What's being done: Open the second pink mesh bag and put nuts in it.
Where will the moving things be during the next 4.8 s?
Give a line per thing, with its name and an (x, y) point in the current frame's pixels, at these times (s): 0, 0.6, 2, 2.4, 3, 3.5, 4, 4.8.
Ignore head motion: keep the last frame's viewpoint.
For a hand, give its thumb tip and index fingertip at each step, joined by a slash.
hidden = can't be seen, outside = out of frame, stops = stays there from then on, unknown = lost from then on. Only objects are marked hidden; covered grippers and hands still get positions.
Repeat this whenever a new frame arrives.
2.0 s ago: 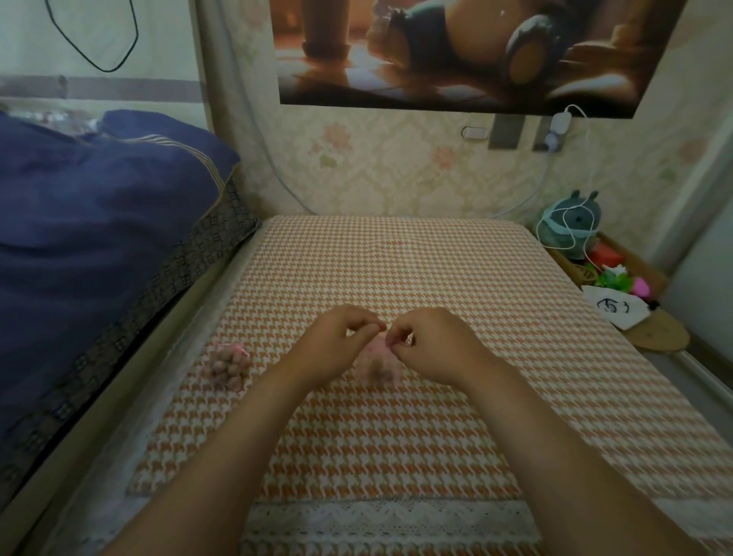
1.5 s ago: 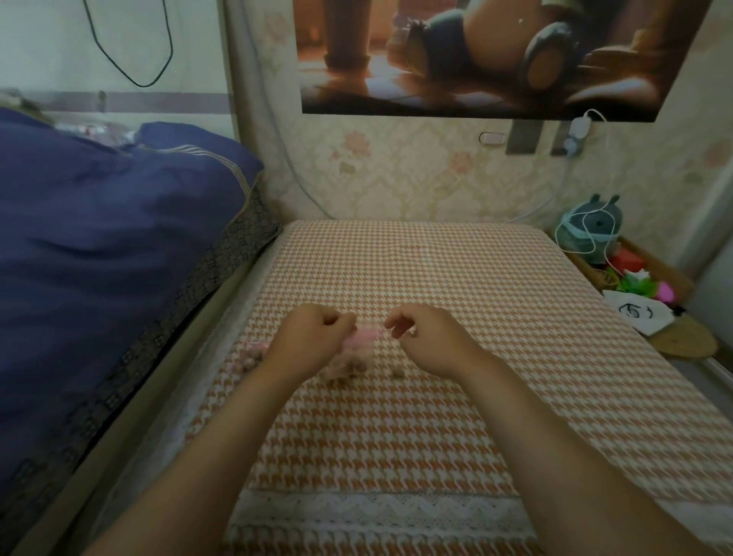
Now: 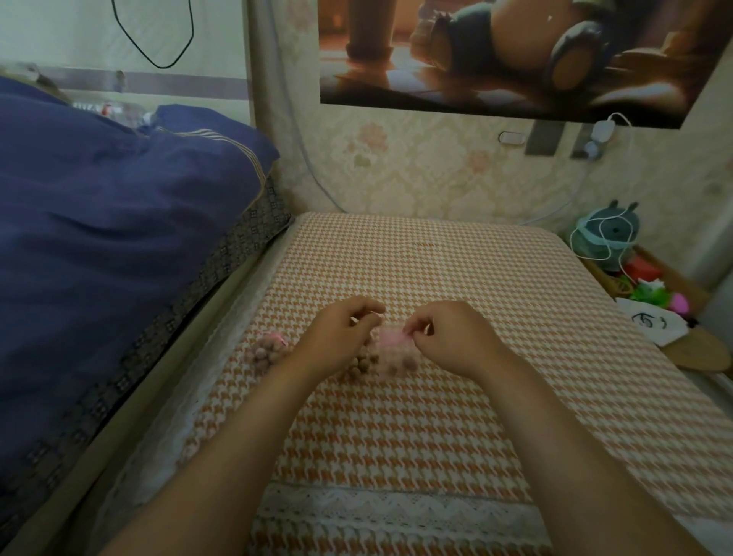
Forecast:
pink mesh drawstring bag: (396, 352) (411, 352) (404, 363) stops
left hand: (377, 315)/(385, 310) (379, 346)/(382, 340) (394, 322)/(404, 320) (371, 336)/(378, 332) (414, 326)/(415, 321) (389, 311)/(393, 303) (365, 342)/(367, 340) (414, 333)/(415, 326)

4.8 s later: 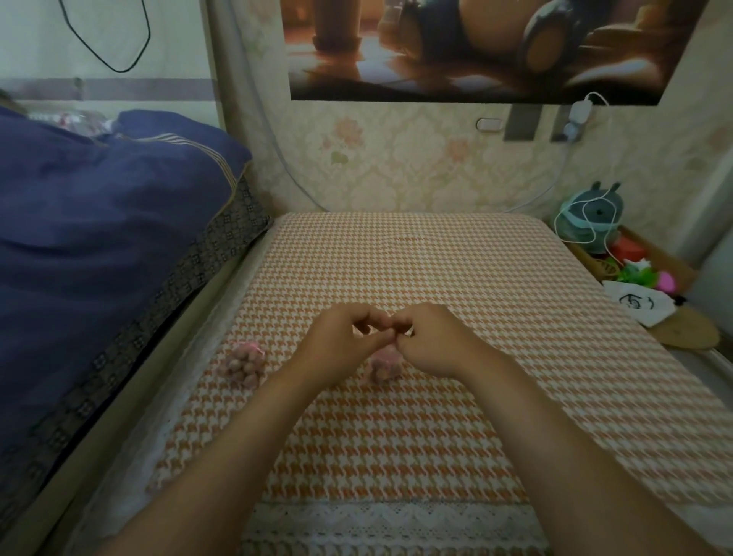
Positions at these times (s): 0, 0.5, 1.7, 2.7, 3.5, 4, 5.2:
pink mesh drawstring bag: (384, 363) (386, 360) (385, 362) (367, 364) (281, 390) (277, 395) (283, 385)
left hand: (391, 335)/(391, 327) (376, 318)/(380, 322) (395, 328)/(396, 320) (363, 333)/(365, 343) (273, 358)/(281, 362) (267, 359)/(282, 359) (273, 356)/(290, 350)
right hand: (397, 334)/(383, 338) (397, 333)/(380, 330) (399, 335)/(394, 347) (381, 334)/(357, 334) (342, 370)/(332, 370) (268, 362)/(265, 357) (299, 336)/(287, 313)

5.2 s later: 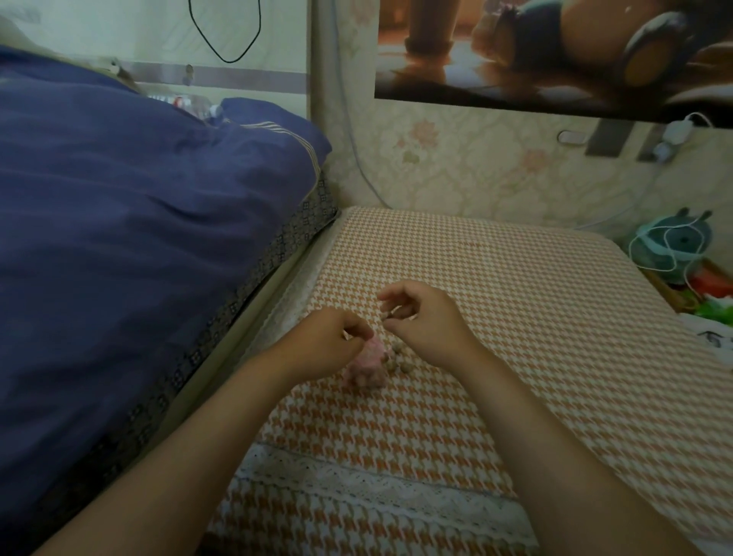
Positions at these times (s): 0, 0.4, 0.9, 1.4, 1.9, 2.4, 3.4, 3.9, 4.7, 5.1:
pink mesh drawstring bag: (365, 365) (364, 366) (365, 361) (367, 362) (365, 365) (365, 362) (366, 365) (429, 360) (441, 366) (440, 366)
left hand: (360, 336)/(374, 333) (358, 336)/(369, 334) (363, 338)/(370, 330) (368, 337)/(374, 330) (369, 337)/(374, 331) (362, 337)/(372, 328) (363, 342)/(379, 342) (374, 325)/(396, 326) (455, 334)/(454, 331) (454, 336)/(448, 315)
right hand: (386, 321)/(379, 298) (363, 336)/(359, 313) (396, 341)/(386, 330) (402, 349)/(398, 346) (366, 333)/(364, 326) (401, 366)/(398, 362) (369, 331)/(369, 340) (436, 331)/(452, 353) (455, 339)/(454, 357) (460, 338)/(442, 345)

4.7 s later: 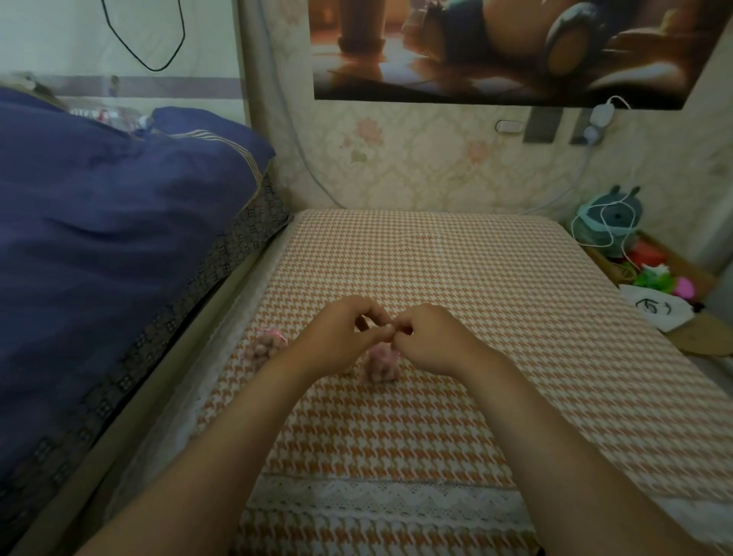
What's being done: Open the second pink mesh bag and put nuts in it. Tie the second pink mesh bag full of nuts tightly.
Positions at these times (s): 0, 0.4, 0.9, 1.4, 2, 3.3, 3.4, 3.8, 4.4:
pink mesh drawstring bag: (383, 362) (382, 362) (381, 349) (376, 354) stops
left hand: (391, 329)/(390, 326) (392, 331)/(387, 311) (398, 369)/(390, 343) (334, 348)/(353, 331) (364, 310)/(360, 301) (392, 371)/(389, 345) (394, 371)/(388, 350) (394, 368)/(389, 349) (360, 340)/(356, 351)
right hand: (394, 334)/(394, 351) (399, 332)/(384, 341) (404, 337)/(382, 343) (401, 335)/(385, 344) (396, 335)/(383, 343) (389, 338)/(375, 339) (392, 335)/(377, 335) (388, 347)/(374, 343) (399, 335)/(412, 353)

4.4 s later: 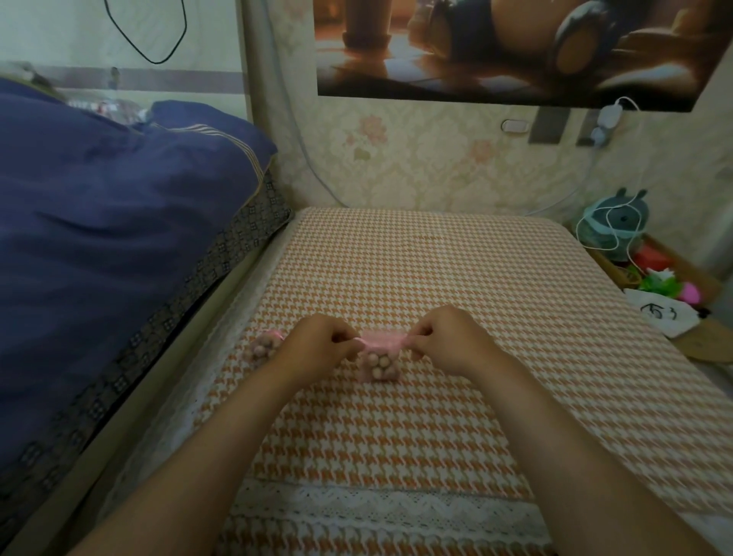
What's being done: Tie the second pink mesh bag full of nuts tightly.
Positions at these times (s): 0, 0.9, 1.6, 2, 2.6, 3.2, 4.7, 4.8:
pink mesh drawstring bag: (380, 358) (377, 354) (380, 383) (383, 385) (380, 379) (378, 359) (366, 363) (368, 363)
left hand: (362, 343)/(358, 354) (331, 327)/(327, 346) (382, 337)/(385, 354) (387, 337)/(391, 355) (378, 338)/(382, 355) (373, 352)/(366, 350) (366, 336)/(369, 327) (367, 335)/(369, 322)
right hand: (402, 339)/(415, 357) (425, 343)/(424, 353) (403, 333)/(402, 342) (384, 333)/(384, 340) (374, 354)/(384, 361) (392, 338)/(390, 346) (374, 344)/(365, 344) (375, 344)/(365, 346)

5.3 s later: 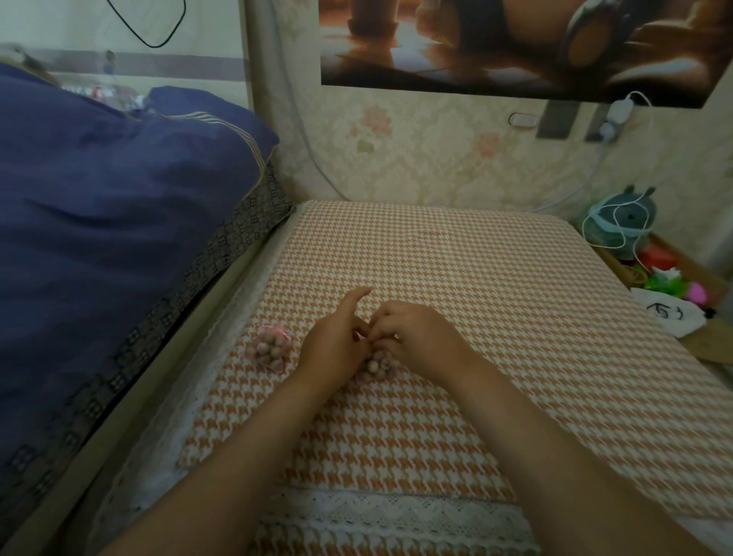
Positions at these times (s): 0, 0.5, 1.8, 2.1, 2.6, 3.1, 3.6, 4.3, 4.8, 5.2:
pink mesh drawstring bag: (380, 362) (392, 358) (393, 364) (399, 363) (392, 363) (391, 368) (386, 368) (401, 357) (441, 358) (441, 347)
tied pink mesh bag of nuts: (271, 349) (271, 349) (271, 349) (271, 349) (271, 349) (271, 349) (271, 349) (364, 340) (401, 349) (396, 333)
left hand: (372, 340)/(370, 286) (379, 337)/(385, 323) (387, 343)/(386, 342) (386, 344)/(386, 346) (366, 355)/(362, 358) (365, 349)/(361, 356) (370, 356)/(370, 344) (374, 351)/(371, 318) (405, 364)/(405, 313) (396, 351)/(405, 317)
right hand: (374, 342)/(367, 341) (388, 337)/(379, 337) (394, 336)/(387, 347) (393, 338)/(389, 347) (400, 339)/(397, 334) (402, 344)/(401, 340) (382, 383)/(369, 344) (394, 377)/(390, 328) (426, 379)/(433, 313) (424, 359)/(421, 332)

